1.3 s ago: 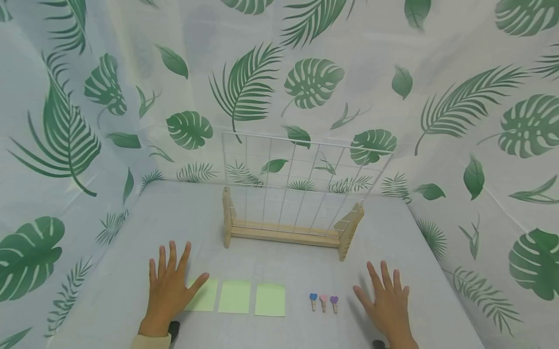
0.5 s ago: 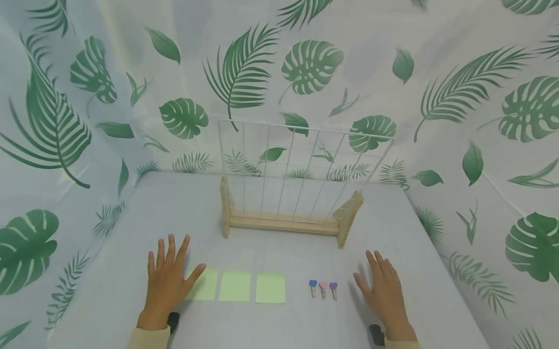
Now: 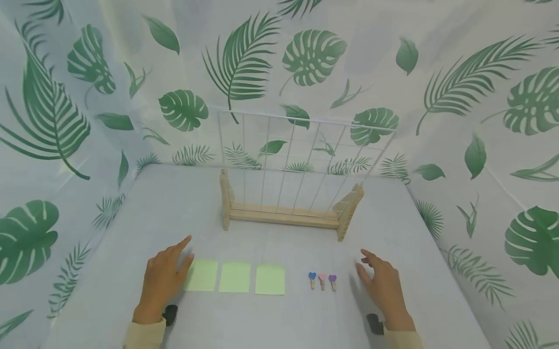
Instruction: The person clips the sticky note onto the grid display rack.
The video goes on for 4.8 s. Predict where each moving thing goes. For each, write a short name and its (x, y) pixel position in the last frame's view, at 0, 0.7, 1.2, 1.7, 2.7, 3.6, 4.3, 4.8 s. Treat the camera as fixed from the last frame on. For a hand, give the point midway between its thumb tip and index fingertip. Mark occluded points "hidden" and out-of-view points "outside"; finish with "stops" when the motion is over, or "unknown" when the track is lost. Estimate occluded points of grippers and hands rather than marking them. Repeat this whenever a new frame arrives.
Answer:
blue heart clothespin: (312, 279) (312, 279) (312, 279) (312, 279) (312, 279) (312, 278) (313, 271) (314, 259)
left hand: (201, 246) (198, 252) (195, 254) (196, 258) (201, 262) (201, 263) (198, 260) (196, 255)
right hand: (369, 257) (357, 264) (349, 263) (341, 265) (327, 269) (323, 274) (324, 267) (322, 254)

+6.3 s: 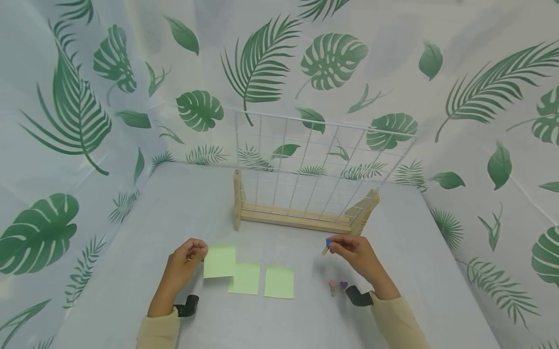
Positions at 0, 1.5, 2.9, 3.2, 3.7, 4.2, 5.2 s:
light green sticky note: (219, 261) (224, 253) (241, 241) (245, 236) (253, 233) (257, 228) (262, 220)
blue heart clothespin: (328, 245) (328, 231) (320, 220) (315, 217) (312, 211) (308, 205) (301, 193)
left hand: (217, 247) (222, 236) (240, 224) (243, 220) (250, 217) (255, 213) (260, 203)
right hand: (338, 244) (338, 229) (328, 216) (325, 214) (322, 209) (319, 203) (313, 191)

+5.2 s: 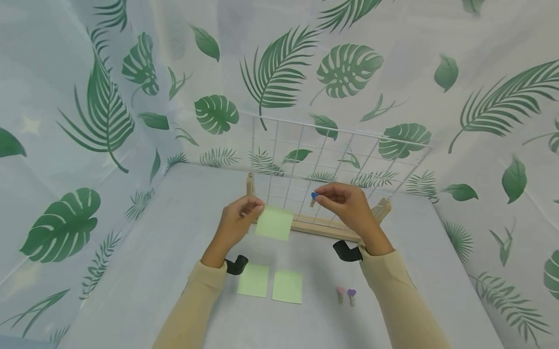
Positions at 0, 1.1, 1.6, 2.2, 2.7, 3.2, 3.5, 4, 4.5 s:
light green sticky note: (274, 223) (279, 209) (281, 204) (282, 199) (281, 195) (279, 188) (278, 183) (279, 176) (282, 170)
blue heart clothespin: (314, 198) (310, 187) (308, 184) (306, 179) (308, 174) (309, 171) (308, 169) (307, 165) (306, 162)
left hand: (273, 206) (277, 193) (279, 187) (280, 182) (278, 178) (276, 171) (275, 167) (277, 159) (278, 154)
right hand: (325, 197) (322, 186) (320, 183) (318, 176) (320, 172) (320, 168) (320, 167) (319, 163) (318, 159)

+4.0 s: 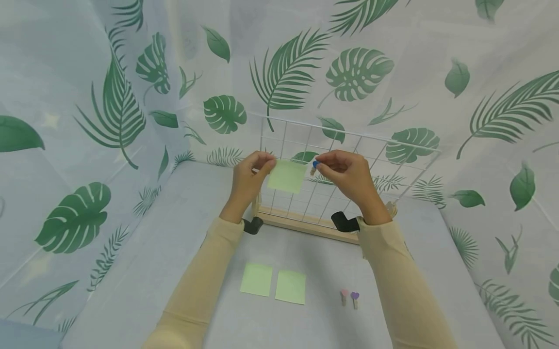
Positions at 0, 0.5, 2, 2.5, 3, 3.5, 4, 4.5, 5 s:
light green sticky note: (286, 176) (289, 171) (291, 161) stops
blue heart clothespin: (314, 167) (313, 163) (306, 148) (305, 143) (298, 141) stops
left hand: (284, 160) (286, 155) (288, 145) (289, 144) (290, 143) (290, 142) (288, 144) (286, 151) (285, 160)
right hand: (326, 165) (325, 161) (318, 146) (317, 140) (310, 137) (315, 137) (317, 142) (320, 150) (324, 162)

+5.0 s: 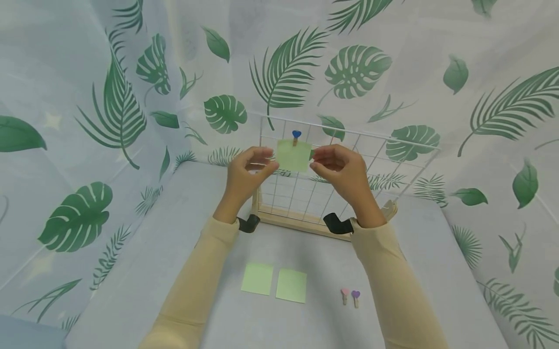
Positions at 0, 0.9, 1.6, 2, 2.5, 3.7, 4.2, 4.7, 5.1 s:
left hand: (284, 159) (285, 177) (285, 187) (282, 193) (283, 199) (280, 217) (278, 224) (277, 230) (274, 237)
right hand: (323, 160) (334, 179) (341, 192) (344, 199) (349, 206) (359, 226) (362, 233) (361, 240) (364, 248)

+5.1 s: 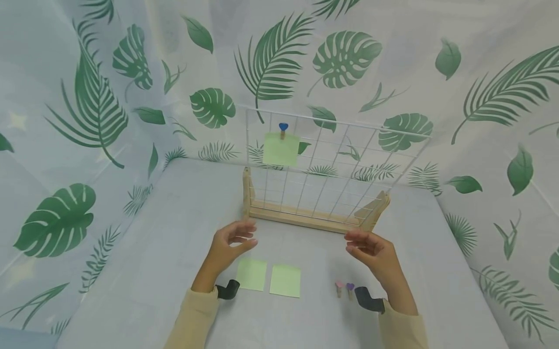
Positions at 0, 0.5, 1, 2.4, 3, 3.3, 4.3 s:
left hand: (265, 233) (263, 241) (262, 248) (255, 254) (250, 257) stops
right hand: (356, 242) (356, 251) (356, 258) (349, 276) stops

